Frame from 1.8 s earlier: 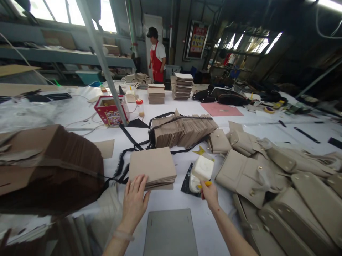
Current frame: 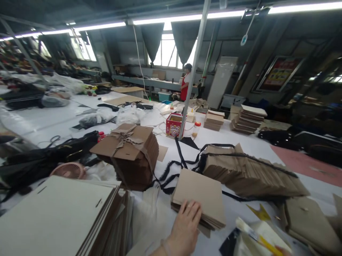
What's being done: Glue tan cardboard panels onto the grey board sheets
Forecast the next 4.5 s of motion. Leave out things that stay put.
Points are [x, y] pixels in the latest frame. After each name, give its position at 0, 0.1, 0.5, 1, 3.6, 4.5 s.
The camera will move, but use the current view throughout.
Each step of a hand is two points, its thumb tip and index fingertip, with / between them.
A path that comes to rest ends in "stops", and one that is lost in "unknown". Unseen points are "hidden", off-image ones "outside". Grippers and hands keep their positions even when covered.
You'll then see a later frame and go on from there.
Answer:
yellow-handled glue brush: hidden [254, 223] [245, 248] [217, 193] hidden outside
tan cardboard panel: [199, 195] [199, 195] [199, 195] [199, 195] [200, 203] outside
left hand: [204, 233]/[205, 210] [206, 235]/[208, 213] outside [210, 234]/[206, 210] [196, 186]/[196, 182] [215, 248]/[217, 250]

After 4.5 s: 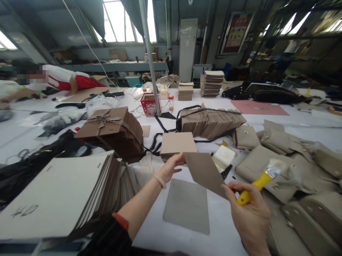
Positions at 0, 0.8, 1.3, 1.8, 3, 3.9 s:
yellow-handled glue brush: [262, 182] [223, 207] [221, 205] [219, 202] stops
tan cardboard panel: [205, 173] [187, 201] [188, 200] stops
left hand: [183, 153]/[187, 157] [172, 189]/[171, 191] [171, 190]/[171, 190] [171, 189]/[171, 189] [170, 189]/[170, 190] [171, 188]/[175, 186]
right hand: [225, 186]/[232, 188] [207, 208]/[209, 214] [206, 205]/[208, 212] [206, 207]/[206, 210] [206, 210]/[205, 209] [208, 210]/[205, 208]

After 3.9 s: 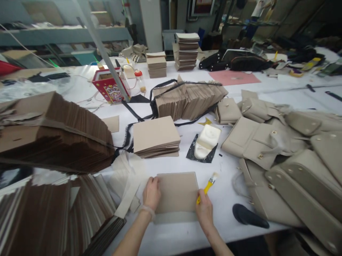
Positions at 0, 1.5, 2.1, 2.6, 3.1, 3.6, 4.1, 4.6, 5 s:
yellow-handled glue brush: [208, 186] [194, 180] [182, 180] [195, 181] [210, 183] [188, 187] [208, 183] [203, 174] [203, 172]
white fabric strip: hidden hidden hidden hidden [134, 170] [173, 191] [174, 194] [176, 178] [176, 177]
left hand: [156, 188]/[160, 183] [186, 205]/[179, 187] [186, 206]/[180, 188] [143, 179]/[145, 179] [141, 176]/[144, 176] [165, 198]/[166, 188] [169, 193]/[167, 194] [161, 175]/[160, 179] [159, 176]/[159, 179]
right hand: [200, 199]/[197, 197] [192, 178]/[192, 180] [181, 178]/[181, 181] unknown

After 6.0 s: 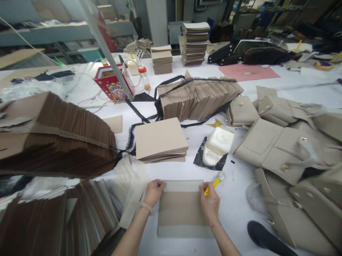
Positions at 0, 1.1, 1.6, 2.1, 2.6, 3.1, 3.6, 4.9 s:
yellow-handled glue brush: [215, 183] hidden hidden [222, 203] [234, 240] [222, 196] [219, 192] [247, 178]
grey board sheet with handwritten mark: outside outside outside outside [187, 241] [185, 217] [183, 215] hidden
white fabric strip: [183, 187] [166, 214] [166, 214] [166, 214] [166, 214] hidden hidden hidden
left hand: [165, 183]/[164, 188] [154, 186]/[153, 178] outside unknown

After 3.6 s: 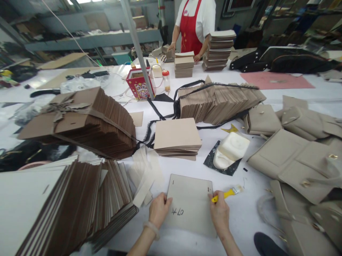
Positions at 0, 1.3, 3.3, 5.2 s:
yellow-handled glue brush: [227, 194] [258, 181] [219, 131] hidden
grey board sheet with handwritten mark: [190, 204] [193, 221] stops
left hand: [169, 199]/[167, 203] [176, 179]/[180, 173] [185, 154]/[184, 142] [177, 144]/[179, 144]
right hand: [211, 194]/[213, 196] [263, 180]/[256, 179] [224, 129]/[224, 131] unknown

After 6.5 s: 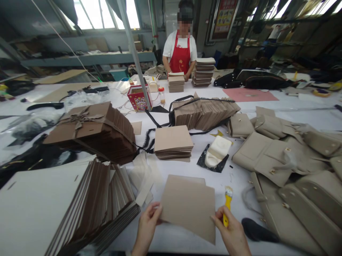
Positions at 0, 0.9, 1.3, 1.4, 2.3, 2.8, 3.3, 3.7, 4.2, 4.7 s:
yellow-handled glue brush: [227, 206] [217, 191] [215, 191] [216, 191] [214, 190] [215, 190] [215, 190] [214, 190] [214, 188] [215, 186]
tan cardboard panel: [188, 206] [187, 194] [186, 193] [187, 194] [186, 193] [186, 194] [186, 194] [186, 194] [186, 193] [186, 191]
left hand: [162, 207]/[161, 204] [166, 196]/[167, 201] stops
right hand: [212, 215]/[219, 220] [207, 199]/[207, 202] [206, 199]/[206, 202] stops

